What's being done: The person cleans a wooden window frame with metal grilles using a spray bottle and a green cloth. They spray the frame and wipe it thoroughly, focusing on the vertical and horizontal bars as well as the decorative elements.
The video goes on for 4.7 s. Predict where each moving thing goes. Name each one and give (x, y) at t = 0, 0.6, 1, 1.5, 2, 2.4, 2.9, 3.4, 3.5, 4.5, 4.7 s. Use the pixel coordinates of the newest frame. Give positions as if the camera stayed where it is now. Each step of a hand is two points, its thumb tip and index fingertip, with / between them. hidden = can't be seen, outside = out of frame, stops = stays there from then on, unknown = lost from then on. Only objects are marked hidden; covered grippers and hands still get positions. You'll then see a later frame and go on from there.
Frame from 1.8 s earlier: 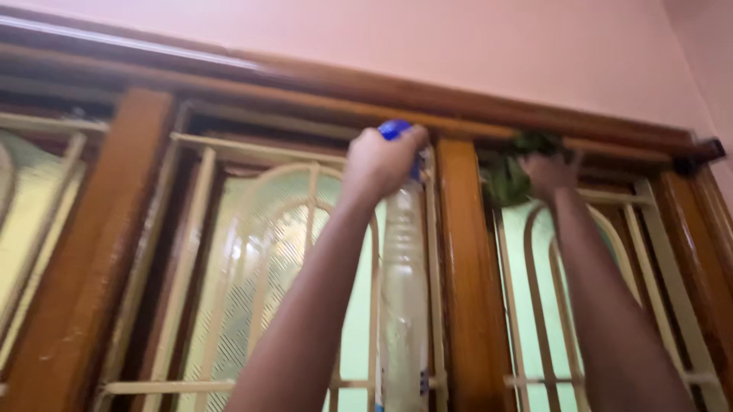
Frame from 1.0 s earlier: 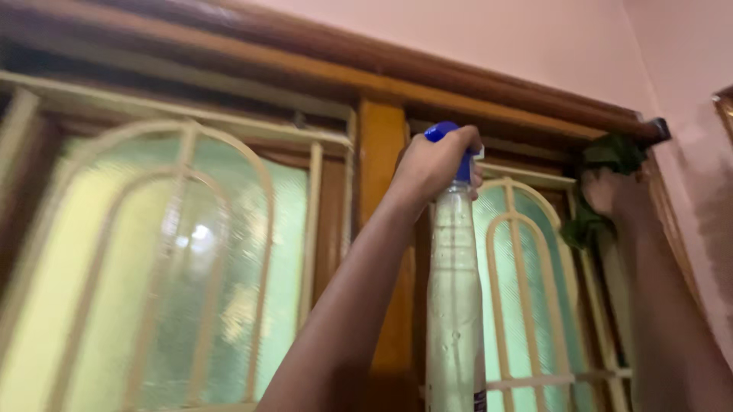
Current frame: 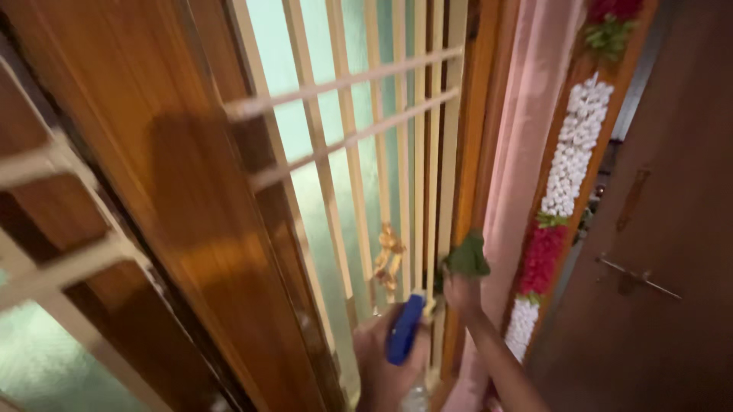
clear spray bottle with blue trigger head: (408, 349) (450, 331) (450, 338) (437, 404) outside outside outside outside outside (416, 376) (415, 376)
green cloth: (464, 259) (489, 260) (488, 241) (430, 346) (428, 351) (431, 330) (434, 330) (440, 324) (443, 316) (444, 318) (442, 299)
left hand: (423, 320)/(416, 316) (438, 300)/(429, 299) (437, 309)/(429, 309) (428, 371)/(421, 377) outside outside outside (429, 402)/(423, 403) (430, 397)/(423, 397) (414, 346)/(411, 340) (412, 347)/(410, 342)
right hand: (444, 260)/(447, 253) (470, 223)/(467, 226) (468, 247)/(464, 248) (412, 365)/(410, 365) (397, 361)/(399, 355) (393, 355)/(394, 357) (432, 346)/(422, 336) (432, 315)/(435, 309) (432, 311)/(437, 305) (431, 319)/(440, 304) (421, 293)/(438, 282)

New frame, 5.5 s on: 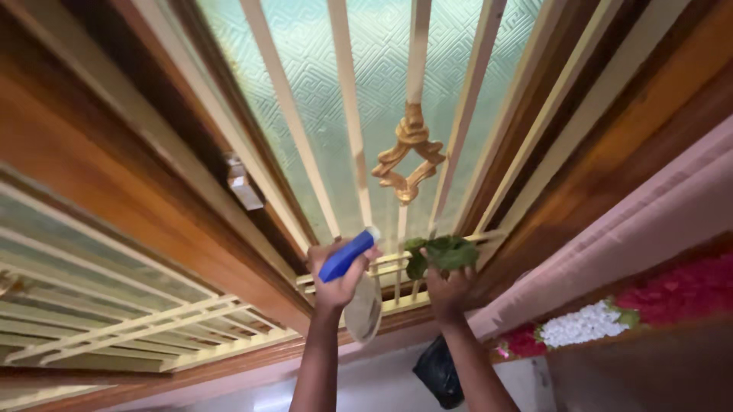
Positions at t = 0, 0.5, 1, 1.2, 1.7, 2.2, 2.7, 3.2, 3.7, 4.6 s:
clear spray bottle with blue trigger head: (356, 280) (362, 335) (296, 390) (272, 409) (265, 390) (255, 371) (279, 380) (274, 393) (288, 394) outside
green cloth: (441, 254) (445, 274) (357, 301) (369, 296) (373, 289) (370, 295) (349, 338) (365, 328) (393, 363) (309, 335)
left hand: (366, 249)/(369, 243) (379, 324)/(373, 310) (308, 372)/(300, 363) (286, 385)/(280, 371) (280, 381)/(276, 362) (268, 359)/(266, 345) (293, 357)/(291, 344) (287, 366)/(281, 359) (305, 366)/(299, 356) outside
right hand: (413, 255)/(437, 249) (417, 278)/(429, 267) (342, 319)/(345, 311) (359, 313)/(362, 310) (339, 315)/(356, 301) (349, 317)/(357, 295) (347, 357)/(344, 343) (359, 356)/(368, 351) (389, 367)/(391, 354) (312, 376)/(313, 338)

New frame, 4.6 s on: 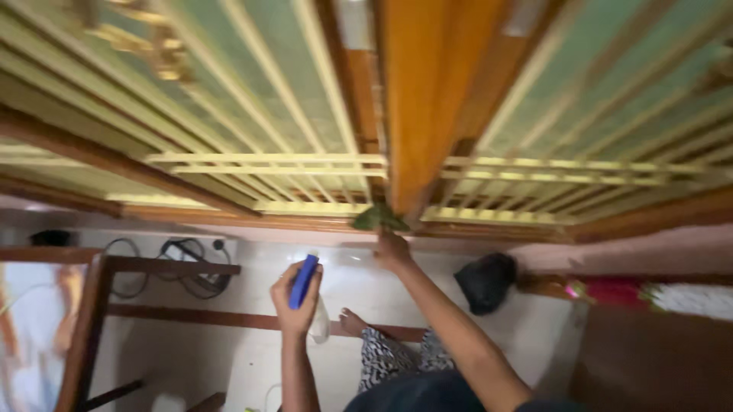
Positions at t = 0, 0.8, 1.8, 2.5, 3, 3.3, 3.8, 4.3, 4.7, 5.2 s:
clear spray bottle with blue trigger head: (310, 295) (300, 264) (367, 251) (411, 256) (374, 277) (366, 279) (329, 268) (348, 281) (370, 290) (413, 278)
green cloth: (379, 219) (388, 216) (484, 237) (525, 237) (448, 232) (469, 231) (426, 256) (431, 262) (435, 262) (473, 269)
left hand: (319, 268)/(314, 264) (313, 240)/(309, 232) (388, 243)/(385, 230) (430, 258)/(429, 241) (389, 260)/(374, 246) (355, 261)/(355, 255) (343, 256)/(348, 254) (388, 284)/(382, 279) (407, 289)/(401, 283) (438, 279)/(430, 271)
right hand: (375, 254)/(383, 222) (385, 234)/(383, 216) (488, 254)/(495, 241) (496, 238)/(502, 234) (422, 243)/(431, 237) (438, 241)/(447, 239) (435, 253)/(445, 250) (460, 265)/(454, 252) (470, 262)/(457, 246) (493, 262)/(492, 248)

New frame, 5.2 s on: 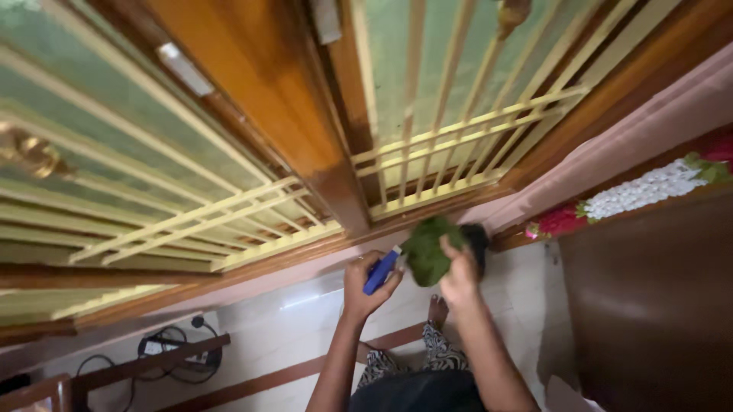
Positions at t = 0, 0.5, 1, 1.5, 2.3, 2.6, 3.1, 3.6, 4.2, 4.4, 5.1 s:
clear spray bottle with blue trigger head: (378, 277) (380, 270) (379, 259) (324, 234) (294, 202) (301, 206) stops
green cloth: (431, 248) (534, 91) (556, 105) (422, 147) (412, 146) (355, 147) (343, 219) (260, 211) (261, 210) (271, 214) (268, 210)
left hand: (399, 269)/(389, 265) (403, 251)/(393, 249) (394, 232)/(382, 229) (300, 203)/(301, 219) (293, 171)/(249, 183) (334, 206)/(302, 212) (323, 231)/(308, 242) (208, 257)/(196, 261) (227, 210)/(192, 196) (241, 213)/(210, 204) (244, 212)/(217, 210)
right hand: (445, 235)/(441, 223) (487, 100)/(487, 72) (525, 129)/(541, 109) (409, 180)/(408, 150) (388, 190)/(383, 154) (311, 178)/(311, 158) (325, 254)/(322, 242) (246, 228)/(239, 207) (255, 217)/(243, 196) (263, 215)/(258, 196) (265, 215)/(261, 191)

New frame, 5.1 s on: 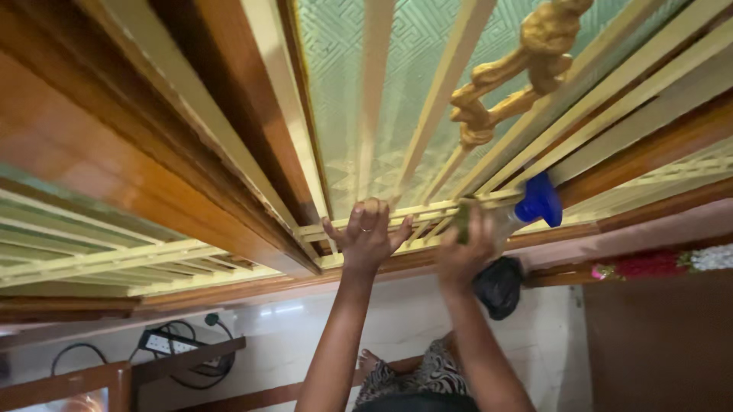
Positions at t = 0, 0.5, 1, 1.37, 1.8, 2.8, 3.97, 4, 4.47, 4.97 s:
green cloth: (464, 220) (457, 228) (441, 228) (451, 227) (451, 219) (621, 191) (729, 211) outside (587, 230) (695, 198)
left hand: (408, 216)/(380, 210) (414, 219)/(383, 207) (411, 216)/(383, 206) (406, 215)/(381, 205) (386, 212)/(364, 200) (598, 232)/(569, 209) (537, 203)/(539, 197) (537, 202)/(539, 197) (528, 202)/(533, 197) (526, 196)/(532, 194)
right hand: (454, 224)/(463, 200) (465, 227)/(471, 200) (449, 225)/(450, 204) (454, 218)/(457, 203) (446, 222)/(452, 195) (604, 195)/(618, 187) (675, 223)/(720, 213) (674, 220)/(724, 208) (588, 236)/(606, 217) (653, 201)/(692, 195)

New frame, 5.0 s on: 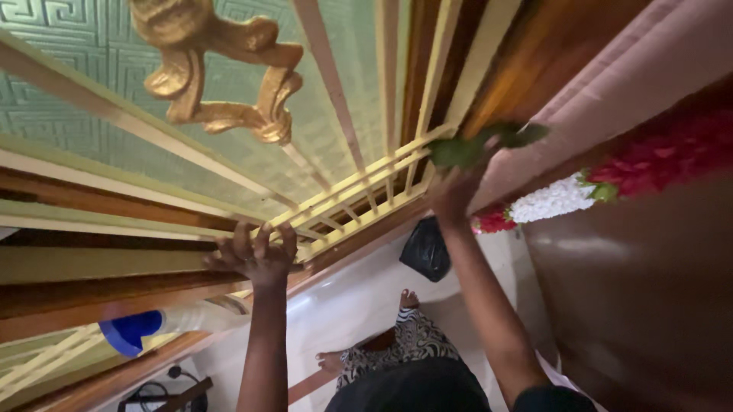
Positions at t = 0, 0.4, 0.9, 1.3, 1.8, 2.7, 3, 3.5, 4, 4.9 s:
green cloth: (481, 147) (440, 168) (434, 195) (424, 175) (428, 202) (392, 210) (391, 229) (354, 218) (356, 217) (338, 227)
left hand: (280, 223)/(266, 229) (285, 224)/(271, 226) (290, 218)/(280, 220) stops
right hand: (443, 162)/(477, 144) (415, 181)/(431, 159) (424, 218)/(421, 198) (401, 182)/(408, 161) (429, 215)/(439, 191) (373, 229)/(381, 215) (388, 259)/(386, 233) (341, 224)/(353, 202) (346, 228)/(360, 210) (339, 238)/(340, 213)

